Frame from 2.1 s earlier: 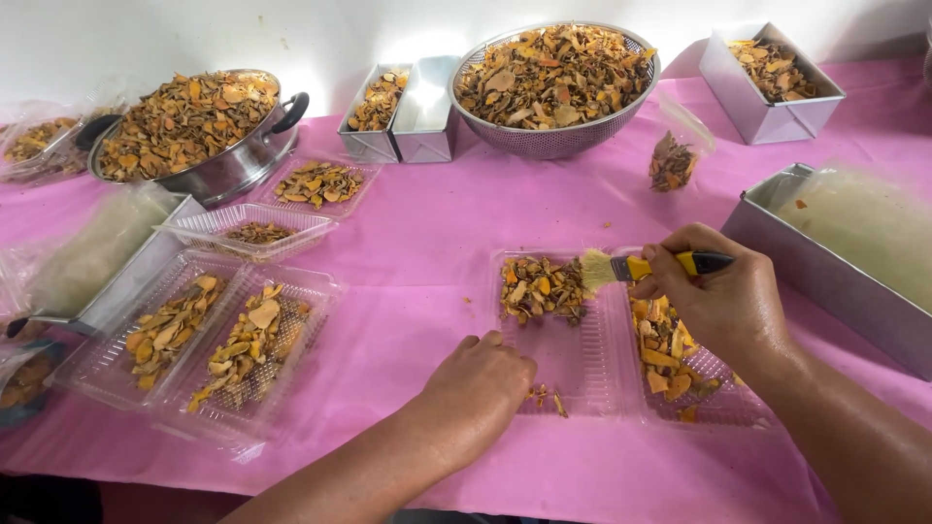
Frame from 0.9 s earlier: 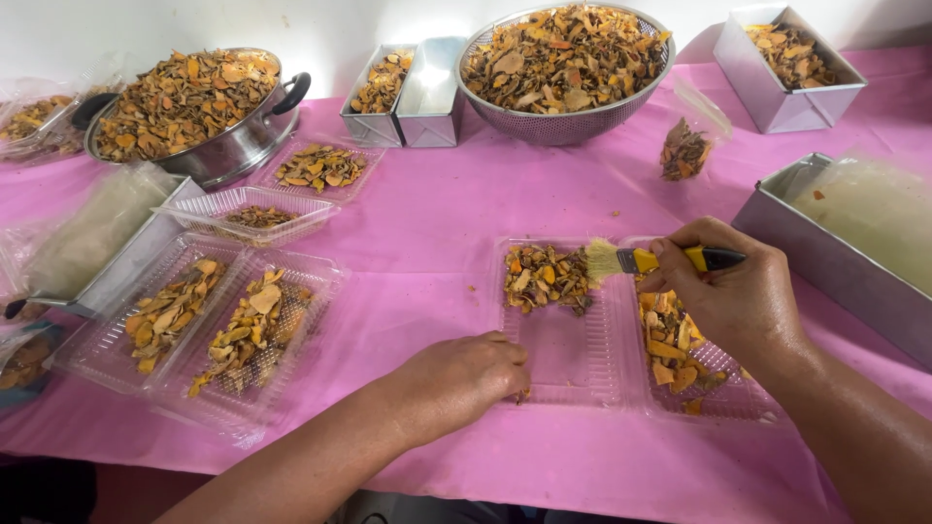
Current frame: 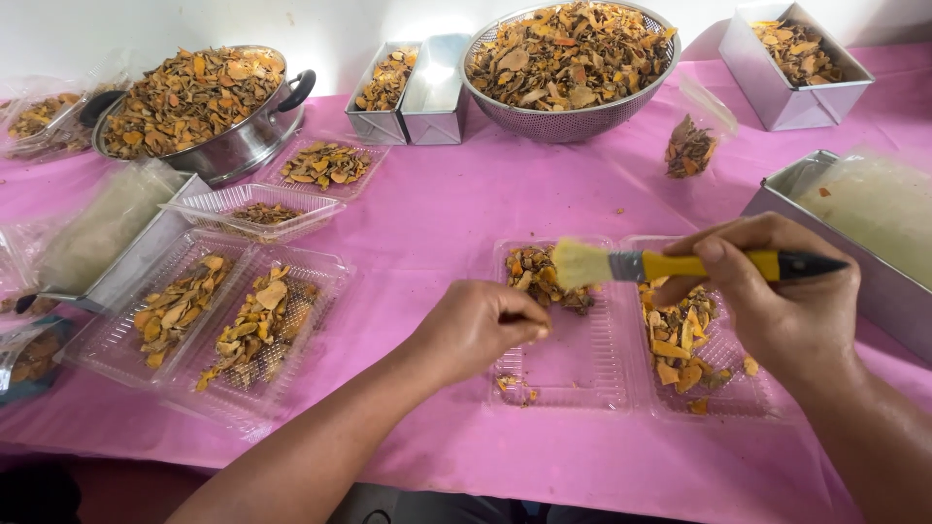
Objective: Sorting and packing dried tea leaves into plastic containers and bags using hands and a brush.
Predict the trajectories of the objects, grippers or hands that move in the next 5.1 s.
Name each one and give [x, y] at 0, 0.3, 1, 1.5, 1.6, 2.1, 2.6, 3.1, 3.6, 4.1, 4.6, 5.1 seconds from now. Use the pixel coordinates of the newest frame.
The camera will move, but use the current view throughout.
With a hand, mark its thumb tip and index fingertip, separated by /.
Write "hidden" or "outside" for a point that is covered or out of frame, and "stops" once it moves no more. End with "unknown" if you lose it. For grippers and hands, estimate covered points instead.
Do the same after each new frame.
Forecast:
left hand: [546, 332]/[552, 323] [539, 267]/[538, 260] [522, 276]/[535, 272] [477, 400]/[488, 404] [469, 389]/[494, 408] [460, 393]/[494, 404] [547, 311]/[547, 301] [513, 251]/[544, 245] [515, 395]/[500, 394] [472, 403]/[480, 401] [468, 393]/[481, 400] [550, 287]/[555, 288]
right hand: [703, 247]/[698, 264] [691, 240]/[679, 255] [702, 221]/[688, 239] [684, 236]/[682, 256] [682, 236]/[673, 254] [677, 241]/[669, 256] [695, 256]/[689, 264] [696, 225]/[702, 247] [680, 234]/[674, 253] [678, 242]/[675, 259] [675, 243]/[671, 260] [694, 237]/[696, 255]

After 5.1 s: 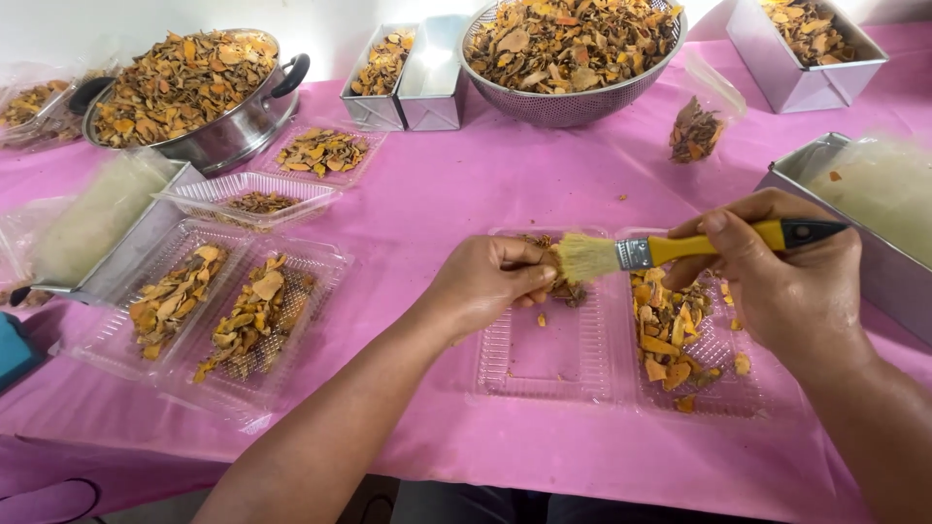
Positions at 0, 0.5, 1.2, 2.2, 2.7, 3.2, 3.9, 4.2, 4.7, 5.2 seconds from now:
yellow-handled brush: [687, 246] [638, 278] [666, 238] [770, 336] [629, 237] [519, 282] [495, 288] [478, 310] [464, 267] [464, 267]
clear plastic clamshell container: [615, 320] [616, 318] [629, 376] [585, 349] [531, 298] [552, 289] [563, 282] [561, 288] [554, 265] [554, 265]
left hand: [553, 273]/[559, 274] [486, 239]/[506, 214] [479, 370]/[480, 375] [503, 411]/[523, 387] [561, 410]/[569, 373] [571, 378]/[581, 358] [555, 399]/[610, 352] [575, 404]/[630, 377] [513, 350]/[574, 334] [546, 360]/[580, 333]
right hand: [705, 220]/[706, 240] [635, 269]/[631, 277] [665, 219]/[666, 239] [760, 321]/[765, 345] [621, 248]/[622, 239] [520, 322]/[509, 295] [478, 366]/[476, 292] [474, 412]/[449, 290] outside outside

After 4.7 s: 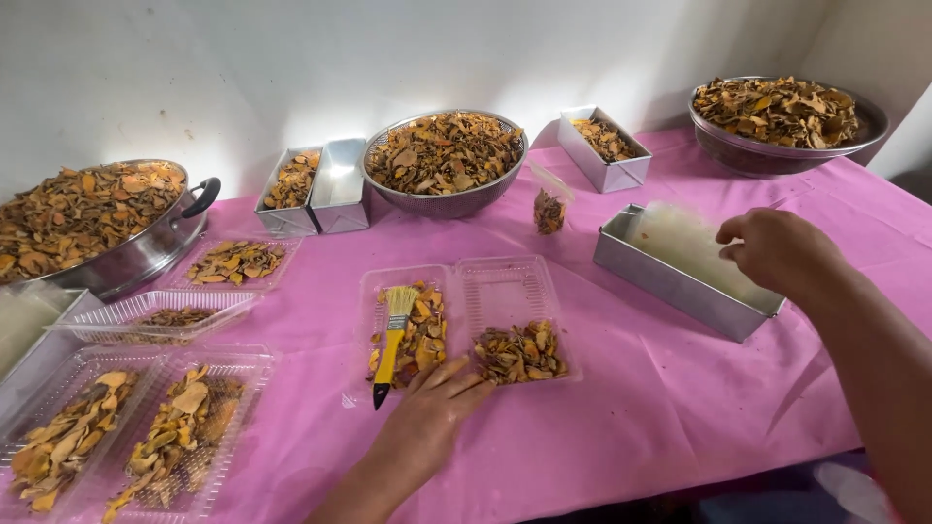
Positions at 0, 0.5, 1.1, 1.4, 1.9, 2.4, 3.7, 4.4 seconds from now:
clear zip bag: [706, 245] [715, 187] [458, 213] [457, 218] [493, 241] [451, 286] [440, 301] [446, 290]
bunch of dried tea leaves: [518, 352] [518, 352] [518, 352] [518, 352] [518, 352] [518, 352] [492, 277] hidden
left hand: [443, 412]/[492, 385] [471, 409]/[494, 378] [505, 211]/[386, 164] [528, 225]/[399, 148] [502, 278]/[465, 178] [487, 321]/[477, 258] [449, 324]/[444, 266] [491, 307]/[470, 231]
right hand: [727, 252]/[721, 244] [762, 193]/[754, 167] [509, 256]/[505, 244] [489, 267]/[483, 263] [526, 229]/[519, 197] [517, 266]/[504, 259] [517, 299]/[509, 282] [503, 268]/[493, 241]

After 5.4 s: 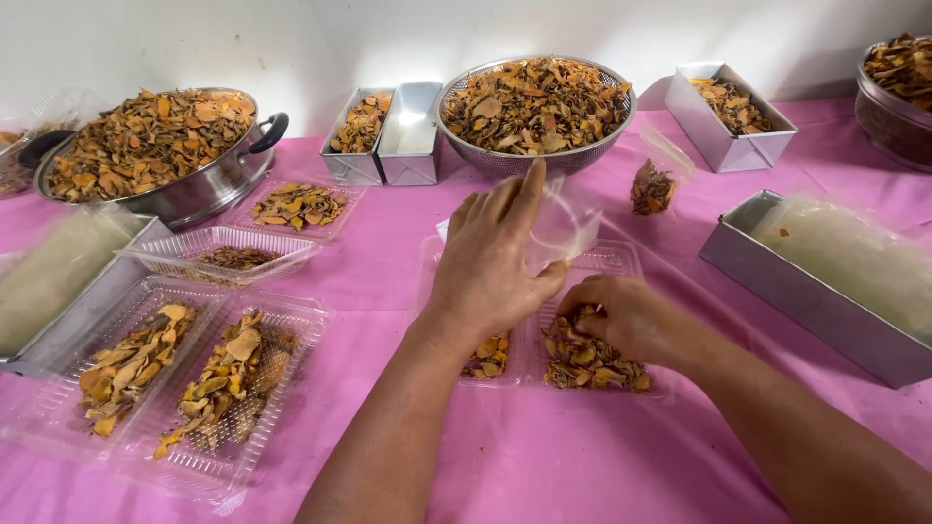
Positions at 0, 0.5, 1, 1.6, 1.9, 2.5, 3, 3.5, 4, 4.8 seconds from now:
clear zip bag: [542, 236] [528, 277] [546, 260] [553, 236] [598, 220] [622, 212] [619, 216] [621, 221] [601, 234] [595, 208]
bunch of dried tea leaves: hidden hidden [577, 248] [545, 237] [593, 228] [614, 224] [604, 240] [607, 250] [595, 261] [586, 236]
left hand: [561, 263]/[540, 157] [556, 312]/[568, 229] [583, 277]/[557, 186] [574, 226]/[487, 145] [579, 221]/[528, 166] [558, 213]/[556, 177] [559, 235]/[588, 231] [560, 234]/[574, 212] [555, 247]/[567, 234] [539, 216]/[540, 202]
right hand: [579, 323]/[565, 311] [600, 249]/[608, 225] [617, 257]/[600, 207] [567, 296]/[563, 210] [615, 235]/[585, 203] [677, 193]/[620, 191] [672, 200]/[591, 189] [684, 192]/[606, 166] [643, 210]/[567, 199] [618, 246]/[611, 231]

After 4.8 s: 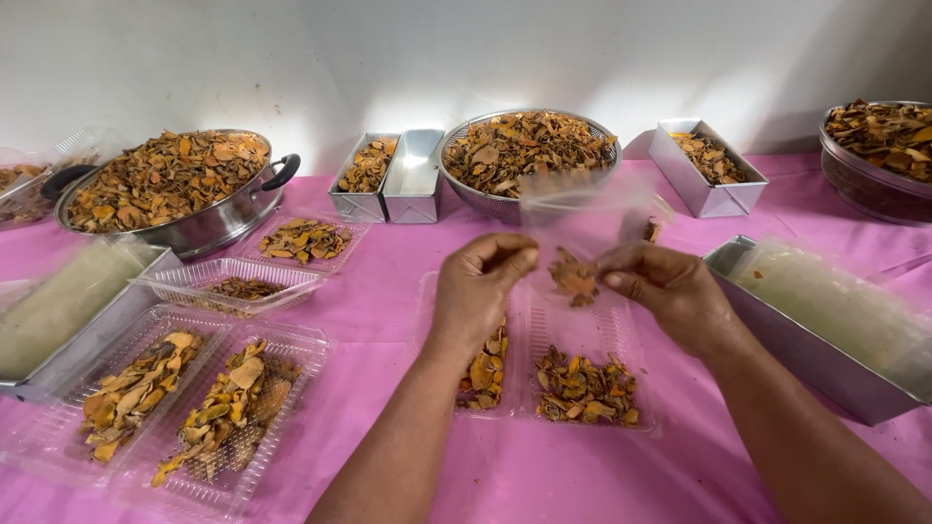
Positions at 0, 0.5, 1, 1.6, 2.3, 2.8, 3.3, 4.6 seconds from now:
clear zip bag: [582, 250] [592, 254] [581, 274] [554, 281] [495, 306] [475, 320] [501, 321] [533, 269]
bunch of dried tea leaves: [574, 277] [583, 283] [554, 300] hidden hidden hidden hidden hidden
left hand: [531, 257]/[533, 244] [550, 267]/[548, 256] [534, 262]/[541, 251] [589, 325]/[534, 206] [530, 338]/[534, 265] [512, 343]/[522, 280] [546, 343]/[548, 276] [560, 300]/[526, 203]
right hand: [605, 286]/[598, 272] [606, 254]/[586, 265] [618, 274]/[622, 278] [574, 314]/[551, 284] [577, 400]/[558, 375] [589, 351]/[570, 340] [579, 307]/[555, 284] [561, 396]/[528, 366]

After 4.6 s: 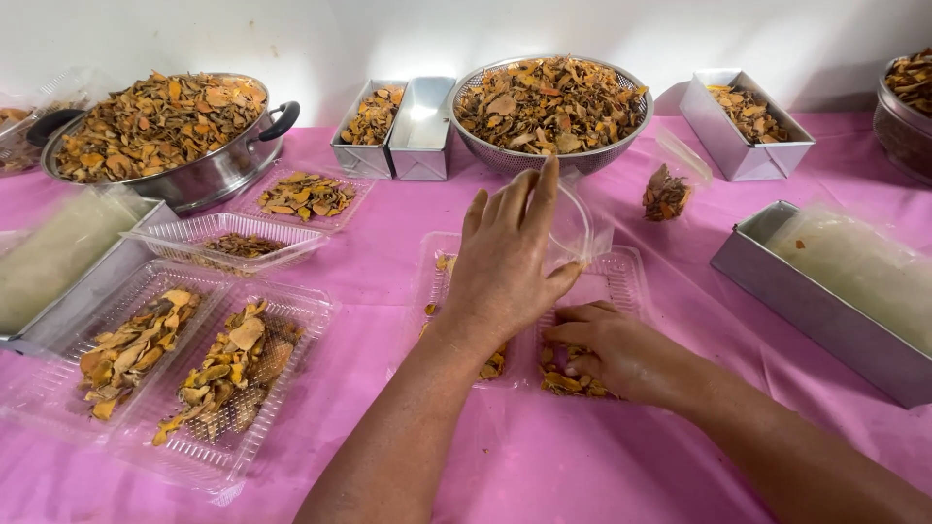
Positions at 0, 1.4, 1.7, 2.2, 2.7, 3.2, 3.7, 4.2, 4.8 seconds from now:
clear zip bag: [553, 233] [557, 210] [553, 205] [560, 211] [564, 232] [538, 266] [589, 249] [535, 196] [579, 229]
bunch of dried tea leaves: hidden [546, 242] [539, 237] hidden hidden hidden [582, 267] [532, 226] hidden
left hand: [581, 268]/[551, 158] [605, 239]/[534, 131] [590, 236]/[514, 134] [592, 247]/[531, 140] [574, 273]/[554, 174] [582, 300]/[582, 213] [614, 292]/[587, 180] [578, 220]/[470, 127] [605, 270]/[566, 156]
right hand: [575, 367]/[541, 335] [644, 239]/[641, 207] [643, 384]/[588, 338] [603, 361]/[560, 332] [593, 338]/[574, 318] [597, 273]/[597, 240] [637, 236]/[623, 225] [642, 296]/[624, 291] [634, 272]/[613, 271]

